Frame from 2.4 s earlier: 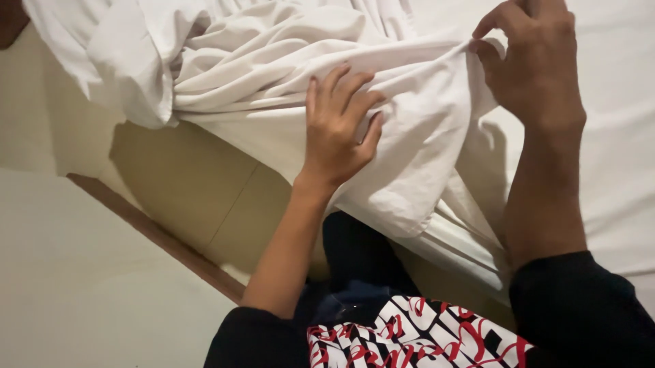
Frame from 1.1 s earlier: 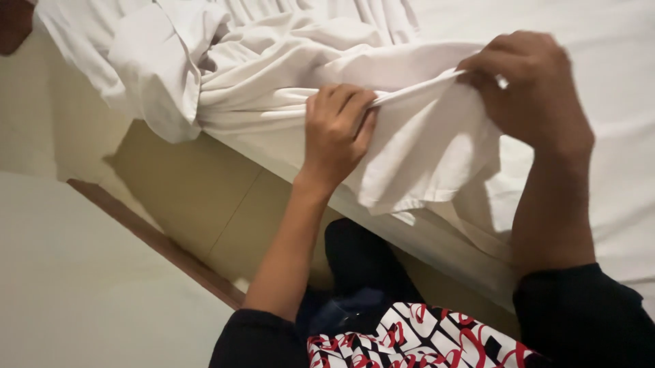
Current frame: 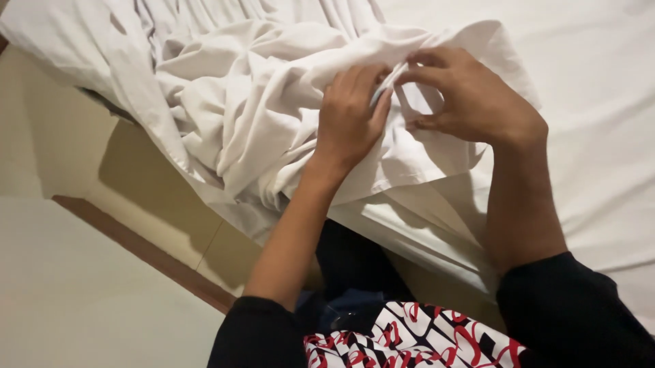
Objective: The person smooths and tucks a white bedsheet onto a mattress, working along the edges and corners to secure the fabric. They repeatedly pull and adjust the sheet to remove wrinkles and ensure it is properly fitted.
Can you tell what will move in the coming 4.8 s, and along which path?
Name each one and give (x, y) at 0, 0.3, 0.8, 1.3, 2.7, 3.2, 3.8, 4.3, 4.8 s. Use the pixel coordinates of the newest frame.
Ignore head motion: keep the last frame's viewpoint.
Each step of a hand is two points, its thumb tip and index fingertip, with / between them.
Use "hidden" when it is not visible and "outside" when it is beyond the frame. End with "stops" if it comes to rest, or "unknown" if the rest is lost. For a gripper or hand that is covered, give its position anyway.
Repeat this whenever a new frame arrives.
white bedsheet: (276, 97) (278, 95) (276, 90) (269, 93) (299, 120) (295, 124) (282, 117) (288, 120) (297, 120)
left hand: (390, 95)/(385, 69) (377, 143)/(361, 110) (356, 148)/(349, 131) (415, 116)/(412, 107) (412, 186)/(400, 161) (392, 184)/(386, 170) (443, 134)/(440, 121) (401, 172)/(396, 157) (390, 203)/(377, 167)
right hand: (407, 124)/(398, 83) (415, 111)/(408, 96) (399, 119)/(394, 108) (475, 80)/(465, 78) (440, 181)/(428, 156) (435, 160)/(422, 146) (494, 107)/(476, 87) (477, 114)/(466, 99) (420, 160)/(413, 150)

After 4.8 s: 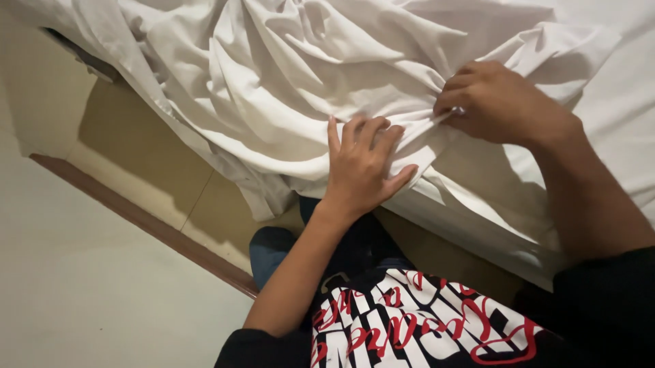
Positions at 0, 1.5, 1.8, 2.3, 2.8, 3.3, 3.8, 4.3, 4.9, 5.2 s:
white bedsheet: (312, 77) (312, 52) (310, 52) (313, 56) (302, 50) (313, 51) (340, 48) (330, 47) (334, 50) (330, 55)
left hand: (412, 169)/(400, 130) (420, 80)/(415, 66) (406, 108)/(398, 82) (379, 125)/(372, 114) (415, 60)/(408, 50) (428, 65)/(423, 46) (421, 150)/(402, 106) (415, 113)/(416, 95) (480, 55)/(484, 33) (461, 68)/(459, 49)
right hand: (445, 123)/(438, 112) (514, 26)/(508, 8) (442, 100)/(433, 46) (450, 82)/(441, 67) (495, 22)/outside (491, 27)/(488, 5) (452, 121)/(437, 80) (471, 77)/(467, 70) (538, 4)/outside (514, 18)/(516, 5)

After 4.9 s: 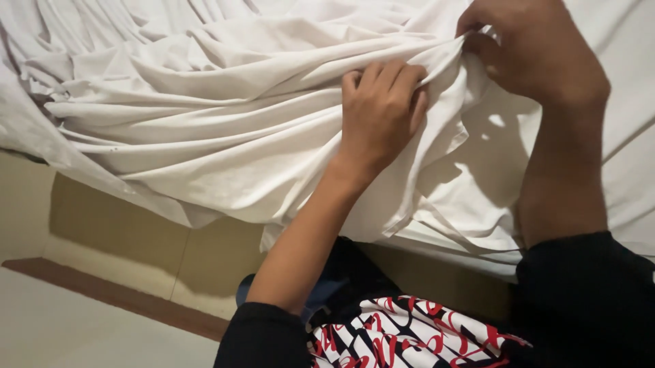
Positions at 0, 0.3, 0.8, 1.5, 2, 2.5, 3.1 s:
white bedsheet: (292, 102) (290, 106) (289, 100) (279, 109) (289, 110) (278, 117) (336, 115)
left hand: (425, 92)/(423, 74) (412, 103)/(406, 87) (402, 169)/(379, 134) (395, 152)/(391, 124) (414, 134)/(406, 109) (381, 152)/(362, 124) (359, 171)/(338, 127)
right hand: (469, 42)/(469, 32) (452, 54)/(451, 43) (420, 141)/(399, 106) (433, 99)/(423, 84) (444, 81)/(426, 71) (418, 121)/(407, 98) (394, 144)/(393, 83)

